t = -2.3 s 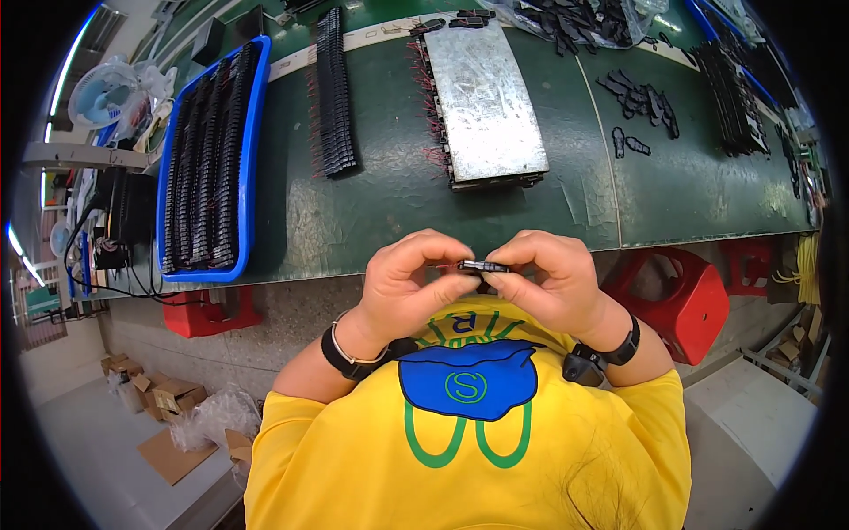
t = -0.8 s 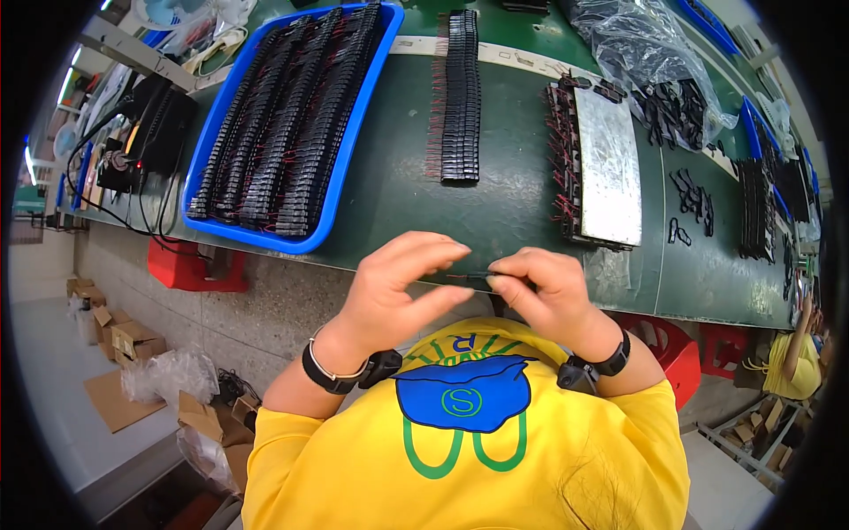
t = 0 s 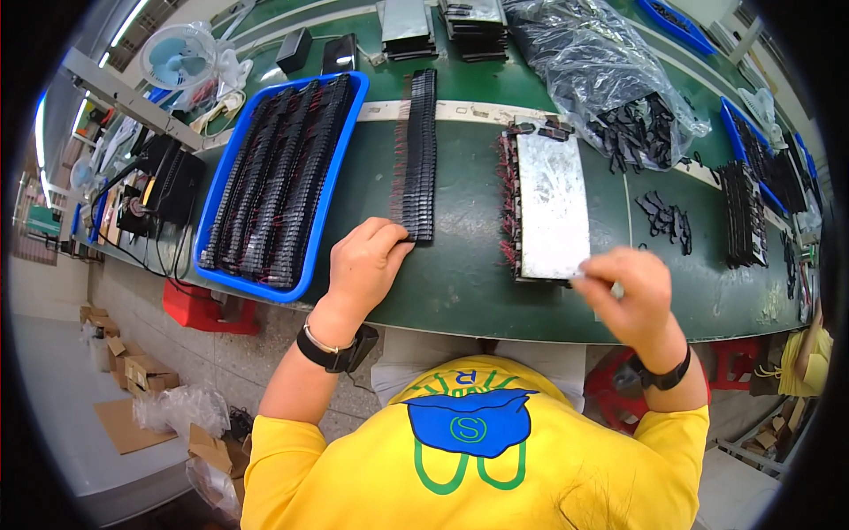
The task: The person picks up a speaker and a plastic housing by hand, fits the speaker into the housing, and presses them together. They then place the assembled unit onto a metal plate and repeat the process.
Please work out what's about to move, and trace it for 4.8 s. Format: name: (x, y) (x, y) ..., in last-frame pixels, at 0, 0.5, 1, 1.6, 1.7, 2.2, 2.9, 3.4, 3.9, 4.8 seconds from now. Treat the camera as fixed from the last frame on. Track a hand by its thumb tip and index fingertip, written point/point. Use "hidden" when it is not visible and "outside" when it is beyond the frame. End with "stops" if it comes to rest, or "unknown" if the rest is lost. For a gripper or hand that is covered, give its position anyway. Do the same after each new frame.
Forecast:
black speaker with red wires: (521, 129) (525, 127) (507, 301) (519, 331) (518, 327) (519, 331) (507, 328) stops
left hand: (406, 246)/(403, 236) (421, 291)/(418, 275) (488, 307)/(494, 290) (499, 332)/(506, 324) (500, 337)/(509, 330) (502, 330)/(510, 323) (495, 320)/(495, 311) (490, 314)/(492, 306) (486, 313)/(489, 307) (495, 315)/(495, 305)
right hand: (576, 284)/(584, 272) (530, 139)/(521, 118) (518, 313)/(521, 295) (521, 343)/(526, 323) (522, 342)/(527, 322) (522, 343)/(530, 327) (514, 341)/(522, 315) (518, 336)/(526, 313) (518, 339)/(524, 316) (521, 335)/(532, 314)

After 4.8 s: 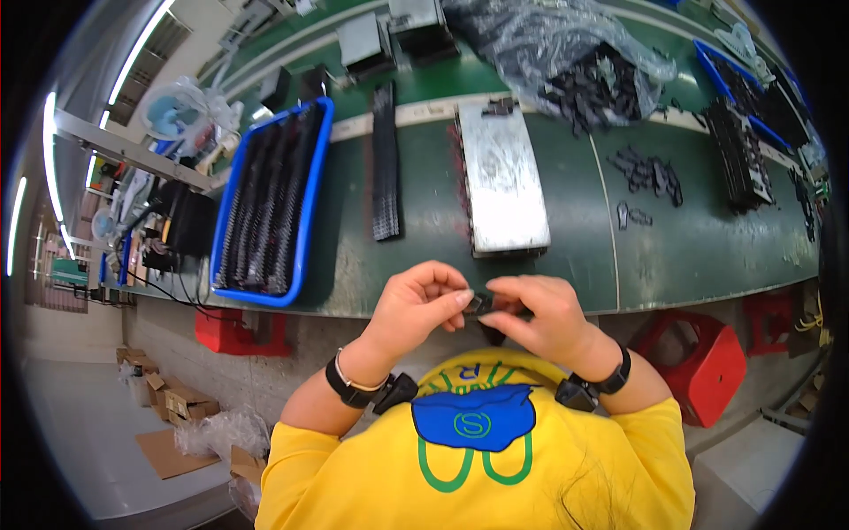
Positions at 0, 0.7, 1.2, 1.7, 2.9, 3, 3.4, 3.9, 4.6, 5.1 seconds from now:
black speaker with red wires: (479, 303) (420, 6) (422, 6) hidden hidden hidden hidden hidden hidden hidden
black speaker with red wires: (496, 111) (496, 111) (496, 111) (496, 111) (479, 282) (480, 288) (478, 306) (479, 307) (483, 301) (488, 300)
left hand: (460, 293)/(461, 284) (419, 1)/(415, 3) outside/(399, 3) outside (445, 276)/(452, 265) (448, 280)/(455, 273) (456, 308)/(459, 297) (460, 319)/(461, 310) (456, 304)/(463, 292) (474, 302)/(479, 293)
right hand: (493, 311)/(497, 288) (582, 270)/(591, 260) (581, 276)/(589, 266) (578, 217)/(584, 199) (477, 294)/(469, 273) (476, 298)/(473, 275) (476, 312)/(471, 296) (482, 315)/(468, 300) (498, 308)/(484, 301) (505, 312)/(492, 301)

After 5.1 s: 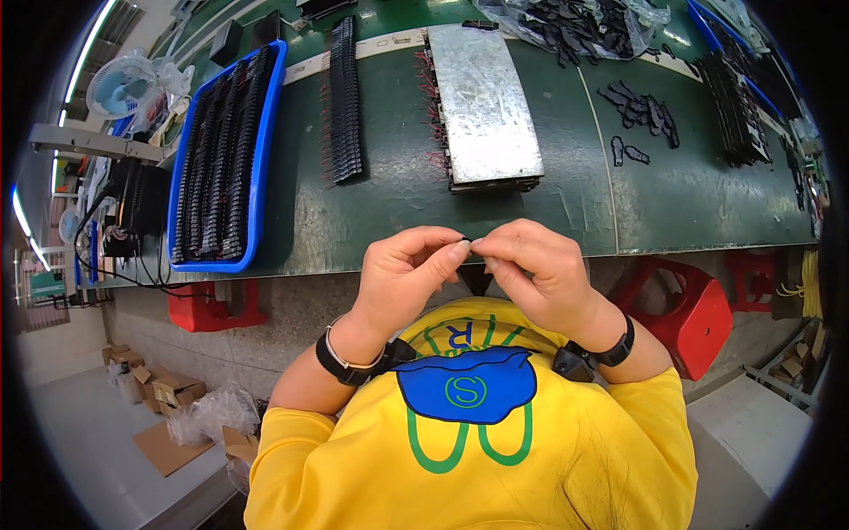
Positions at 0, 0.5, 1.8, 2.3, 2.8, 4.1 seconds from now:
black speaker with red wires: (471, 245) (470, 252) (453, 264) (450, 269) (448, 271) (475, 258)
black plastic housing: (617, 151) (617, 151) (617, 151) (622, 143) (641, 198) (468, 256)
left hand: (457, 248)/(462, 238) (455, 246)/(463, 247) (427, 251)/(437, 252) (424, 255)/(433, 255) (425, 254)/(433, 256) (446, 242)/(461, 251)
right hand: (495, 258)/(480, 246) (497, 262)/(482, 251) (631, 166)/(639, 148) (618, 159)/(620, 140) (639, 208)/(647, 194) (493, 270)/(483, 246)

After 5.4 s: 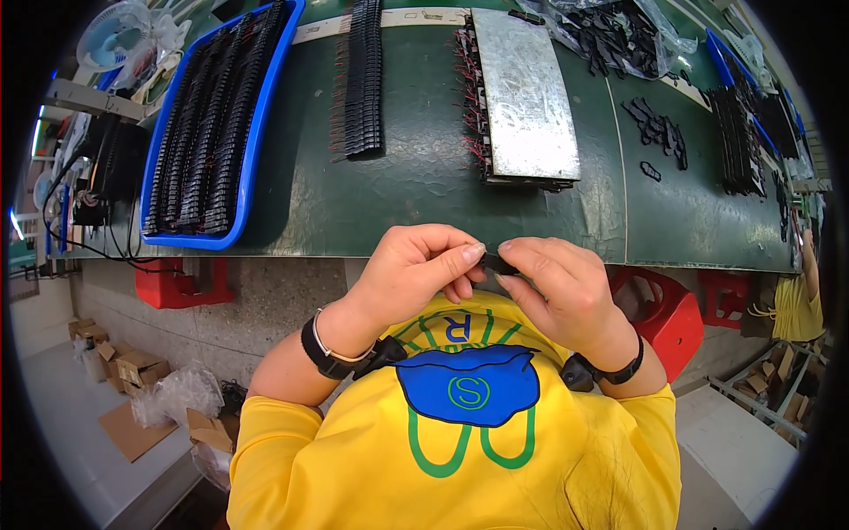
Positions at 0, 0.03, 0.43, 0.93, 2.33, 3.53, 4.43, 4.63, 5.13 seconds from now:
black speaker with red wires: (491, 262) (491, 263) (492, 262) (486, 267) (486, 258) (438, 245) (360, 161) stops
black speaker with red wires: (527, 17) (527, 17) (527, 17) (527, 17) (527, 17) (527, 17) (527, 17) (527, 22) (500, 202)
black plastic housing: (501, 264) (501, 264) (500, 264) (489, 266) (487, 259) (439, 245) (361, 161) stops
left hand: (472, 248)/(483, 255) (472, 248)/(483, 255) (472, 251)/(483, 257) (479, 279)/(479, 269) (470, 272)/(468, 256) (422, 256)/(423, 237) (352, 170)/(344, 161) (357, 183)/(347, 173) (427, 240)/(436, 212)
right hand: (511, 278)/(511, 253) (511, 278)/(511, 254) (512, 274)/(513, 253) (508, 275)/(504, 255) (497, 272)/(502, 260) (453, 255)/(452, 237) (555, 54)/(560, 27) (534, 33)/(537, 12) (507, 217)/(513, 180)

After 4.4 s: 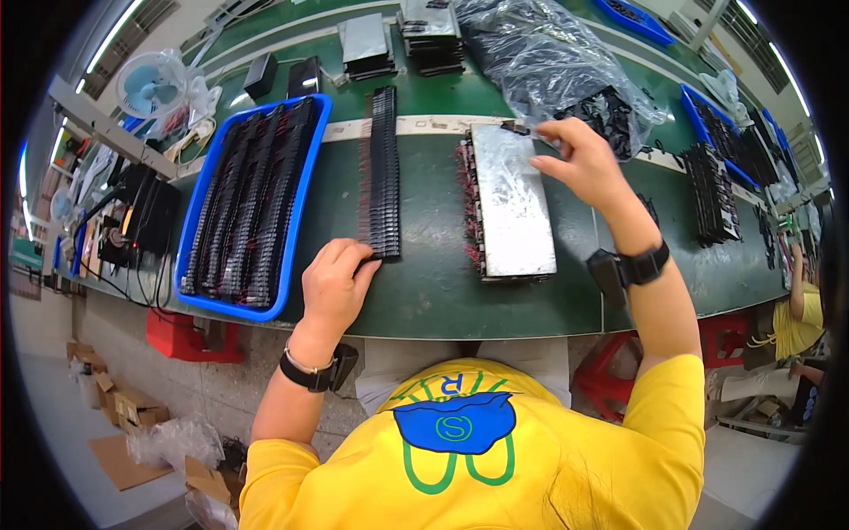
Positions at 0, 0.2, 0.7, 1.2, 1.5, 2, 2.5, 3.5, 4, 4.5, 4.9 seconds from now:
black speaker with red wires: (516, 129) (517, 126) (491, 297) (484, 332) (490, 333) (480, 336) (475, 332) (469, 354) (464, 340) (464, 342) (474, 329)
black plastic housing: (624, 248) (624, 248) (624, 248) (624, 248) (624, 248) (624, 248) (624, 248) (624, 248) (624, 258) (624, 268) (619, 260)
left hand: (374, 264)/(368, 256) (379, 276)/(371, 267) (437, 326)/(444, 304) (465, 329)/(470, 321) (471, 339)/(476, 325) (461, 341)/(468, 330) (454, 327)/(463, 324) (448, 336)/(448, 339) (439, 326)/(442, 328) (440, 327)/(443, 328) (450, 316)/(454, 318)
right hand: (539, 159)/(543, 132) (523, 135)/(526, 114) (497, 306)/(501, 279) (485, 343)/(490, 320) (489, 344)/(494, 321) (486, 347)/(489, 333) (487, 345)/(490, 335) (538, 337)/(552, 310) (617, 248)/(609, 231) (624, 275)/(630, 261) (619, 272)/(616, 255)

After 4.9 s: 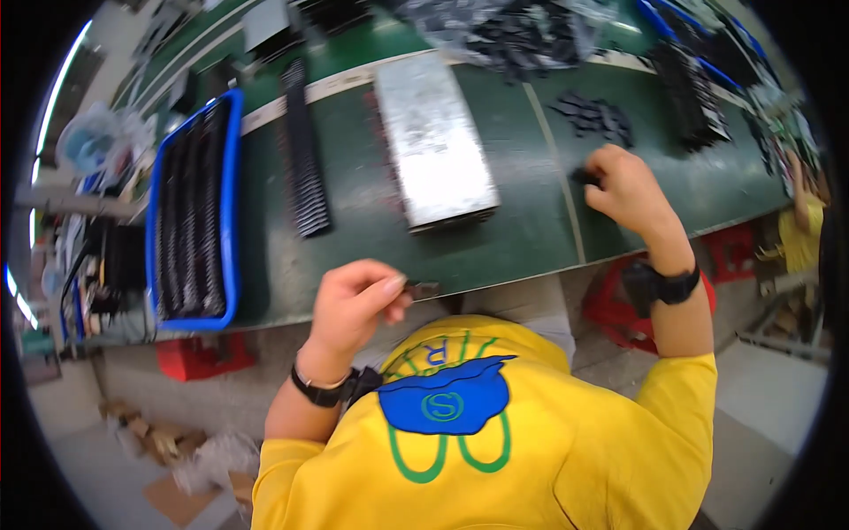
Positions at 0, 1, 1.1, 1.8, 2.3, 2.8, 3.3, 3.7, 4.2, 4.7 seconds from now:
black speaker with red wires: (422, 289) (425, 293) (424, 294) (424, 299) (430, 310) (437, 307) (438, 311) (432, 302) (331, 249) (318, 240)
black plastic housing: (588, 178) (434, 293) (433, 294) (425, 297) (432, 310) (437, 307) (438, 311) (433, 302) (333, 248) (319, 240)
left hand: (392, 279)/(400, 280) (405, 285)/(417, 287) (402, 286)/(414, 287) (420, 308)/(416, 296) (418, 320)/(414, 308) (429, 317)/(422, 305) (430, 321)/(423, 306) (421, 314)/(416, 302) (326, 262)/(319, 256) (314, 250)/(301, 232)
right hand: (591, 191)/(584, 172) (453, 304)/(442, 284) (453, 304)/(442, 284) (455, 307)/(436, 285) (446, 320)/(440, 298) (449, 310)/(451, 299) (445, 313)/(444, 301) (443, 309)/(446, 293) (467, 268)/(465, 254) (505, 224)/(518, 184)

